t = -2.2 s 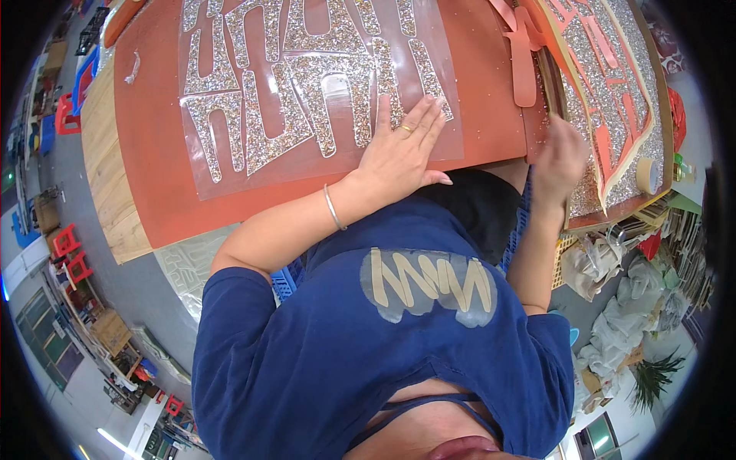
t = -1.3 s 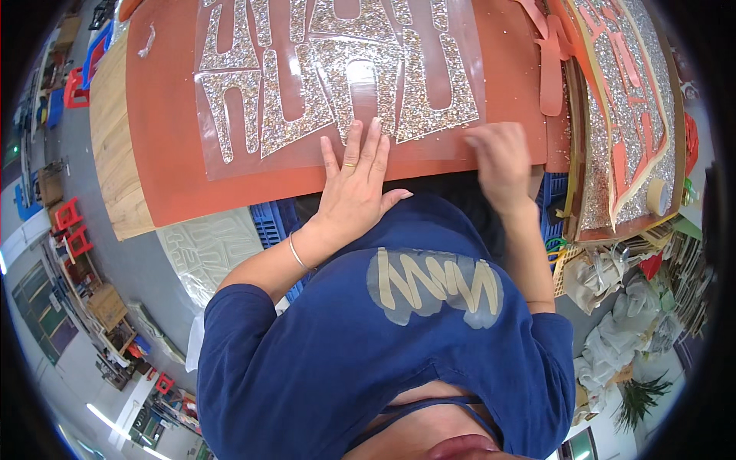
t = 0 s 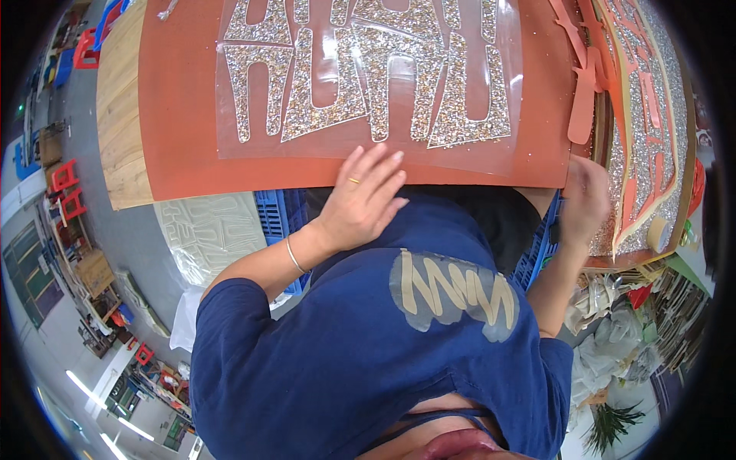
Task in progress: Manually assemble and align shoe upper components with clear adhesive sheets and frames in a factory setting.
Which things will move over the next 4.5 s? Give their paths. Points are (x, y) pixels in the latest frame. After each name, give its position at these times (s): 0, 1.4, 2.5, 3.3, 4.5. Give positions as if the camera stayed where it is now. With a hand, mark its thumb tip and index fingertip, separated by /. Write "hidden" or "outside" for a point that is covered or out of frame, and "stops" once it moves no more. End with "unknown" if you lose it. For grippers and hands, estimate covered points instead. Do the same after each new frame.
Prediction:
left hand: (398, 203)/(403, 173) (398, 187)/(385, 131) (270, 123)/(262, 126) outside (232, 23)/(251, 16)
right hand: (575, 173)/(574, 164) (609, 200)/(610, 195) (614, 189)/(618, 186) (396, 47)/(421, 9) outside

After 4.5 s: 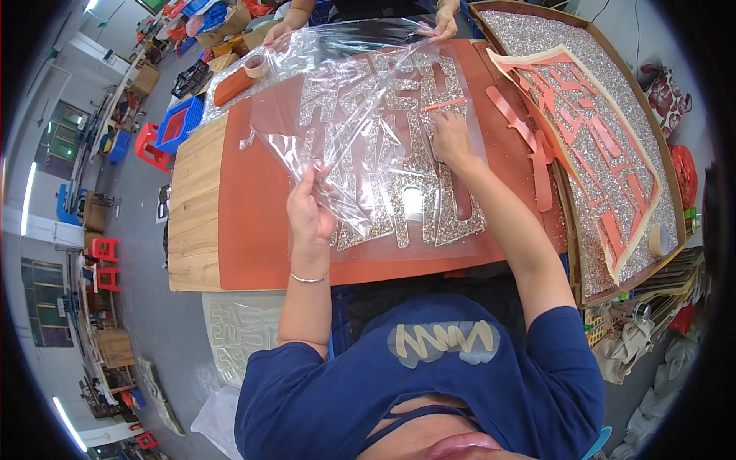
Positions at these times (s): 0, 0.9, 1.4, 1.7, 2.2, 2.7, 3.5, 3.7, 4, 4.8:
thin transparent plastic film: (339, 109) (353, 98) (356, 103) (355, 99) (369, 100) (391, 123) (395, 101) (394, 97) (381, 109) (363, 133)
short narrow pink strip: (444, 105) (457, 80) (475, 38) (476, 81) stops
left hand: (306, 169)/(317, 166) (315, 169)/(325, 169) (309, 176)/(320, 176) (324, 173)/(332, 172) (337, 152)/(334, 154) (354, 185)/(337, 168) (332, 131)/(306, 140) (364, 131)/(350, 136) (351, 175)/(350, 187) (344, 203)/(339, 197)
right hand: (431, 125)/(431, 120) (452, 81)/(452, 79) (488, 49)/(488, 40) (457, 122)/(455, 126) (389, 202)/(377, 213) (437, 219)/(424, 227) (433, 203)/(426, 208) (430, 206)/(427, 208) (426, 219)/(427, 225) (396, 240)/(398, 246)

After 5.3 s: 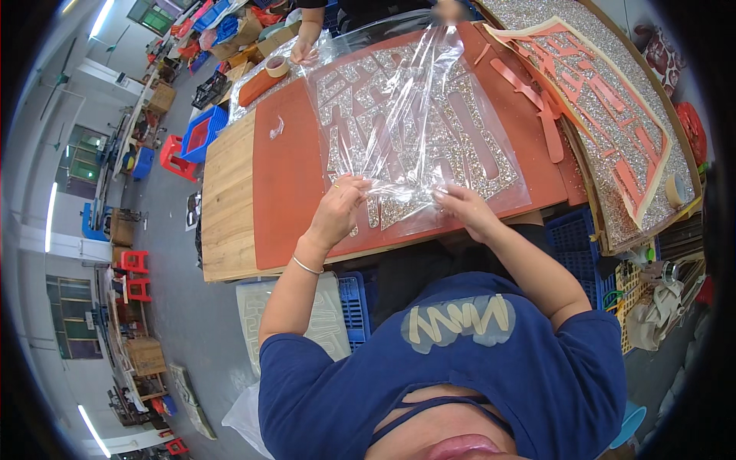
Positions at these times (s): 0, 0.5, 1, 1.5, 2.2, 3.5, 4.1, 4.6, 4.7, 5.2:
thin transparent plastic film: (391, 101) (385, 90) (398, 113) (404, 86) (396, 112) (394, 131) (387, 122) (397, 129) (395, 129) (390, 133)
left hand: (362, 197)/(363, 194) (355, 172)/(349, 160) (371, 210)/(367, 207) (335, 187)/(330, 181) (380, 211)/(376, 211) (356, 225)/(362, 233) (349, 219)/(359, 222) (363, 229)/(370, 237) (365, 230)/(370, 238) (351, 227)/(349, 233)
right hand: (437, 195)/(433, 184) (438, 149)/(441, 124) (471, 165)/(473, 139) (457, 149)/(460, 135) (460, 171)/(451, 157) (451, 199)/(457, 191) (433, 194)/(427, 188) (449, 219)/(440, 215) (449, 219)/(440, 215) (446, 226)/(439, 218)

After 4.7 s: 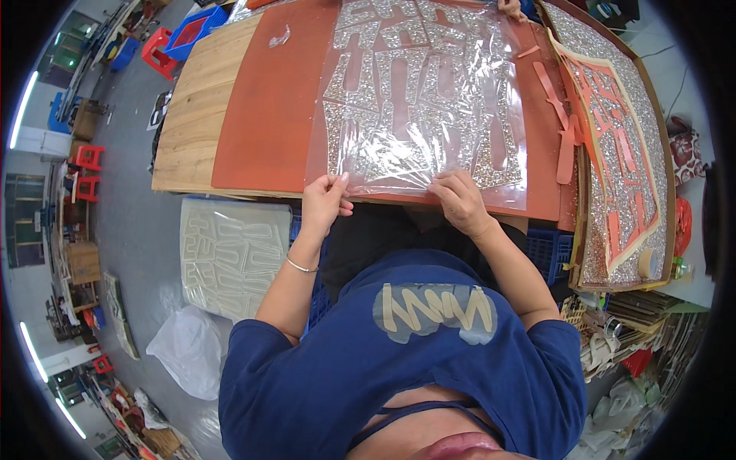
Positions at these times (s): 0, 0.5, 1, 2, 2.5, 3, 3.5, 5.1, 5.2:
thin transparent plastic film: (416, 80) (410, 82) (412, 76) (417, 52) (418, 50) (418, 56) (417, 61) (411, 69) (412, 70)
left hand: (344, 175)/(346, 185) (329, 168)/(324, 173) (326, 164)/(323, 169) (330, 172)/(328, 178) (317, 174)/(316, 178) (327, 174)/(325, 178) (327, 175)/(325, 179) unknown
right hand: (441, 194)/(434, 187) (434, 200)/(432, 189) (427, 170)/(421, 157) (432, 181)/(423, 171) (433, 186)/(418, 178) (437, 183)/(425, 175) (437, 182)/(428, 168) (453, 154)/(448, 150) (451, 153)/(447, 149)

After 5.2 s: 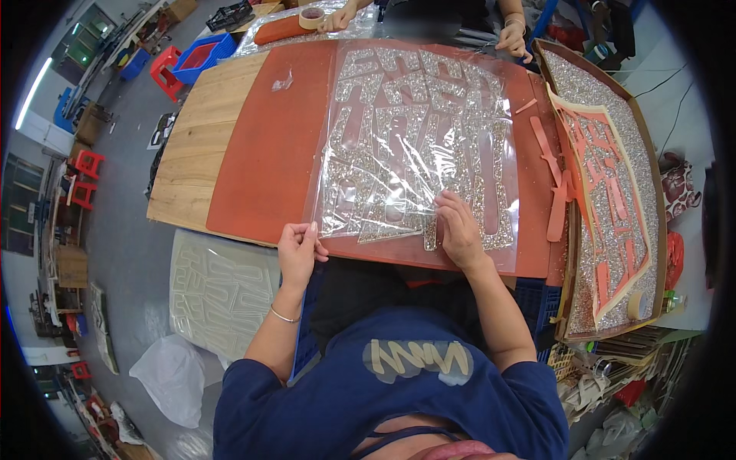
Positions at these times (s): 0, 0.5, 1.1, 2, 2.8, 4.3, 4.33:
thin transparent plastic film: (412, 129) (407, 143) (408, 139) (405, 150) (412, 144) (406, 161) (406, 162)
left hand: (312, 224)/(311, 230) (316, 236)/(314, 242) (315, 235)/(313, 242) (315, 231)/(312, 237) (310, 227)/(301, 227) (349, 259)/(321, 220) (351, 260)/(322, 221)
right hand: (444, 214)/(441, 210) (454, 227)/(449, 221) (447, 231)/(442, 225) (447, 231)/(438, 223) (444, 233)/(437, 223) (476, 228)/(478, 217) (470, 228)/(473, 215)

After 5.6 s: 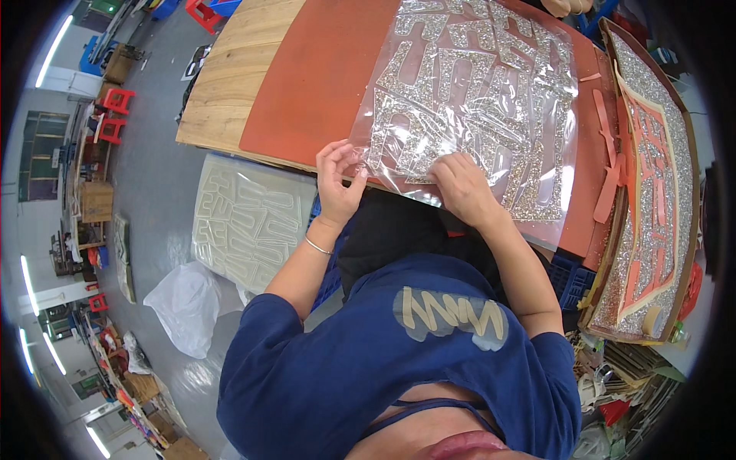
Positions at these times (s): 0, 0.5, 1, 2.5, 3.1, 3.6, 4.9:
clear sheet with rhinestone shoe patterns: (474, 92) (474, 92) (474, 92) (471, 91) (467, 78) stops
thin transparent plastic film: (466, 92) (458, 101) (458, 102) (470, 88) (460, 75) (455, 82) (469, 75)
left hand: (365, 172)/(354, 150) (343, 175)/(354, 165) (314, 136)/(315, 118) (371, 51)/(360, 58) (351, 91)/(332, 75) (347, 134)/(334, 130) (358, 152)/(362, 141)
right hand: (434, 179)/(436, 175) (439, 204)/(434, 192) (454, 224)/(448, 208) (566, 114)/(566, 117) (553, 83)/(553, 75) (365, 135)/(367, 116) (457, 146)/(460, 133)

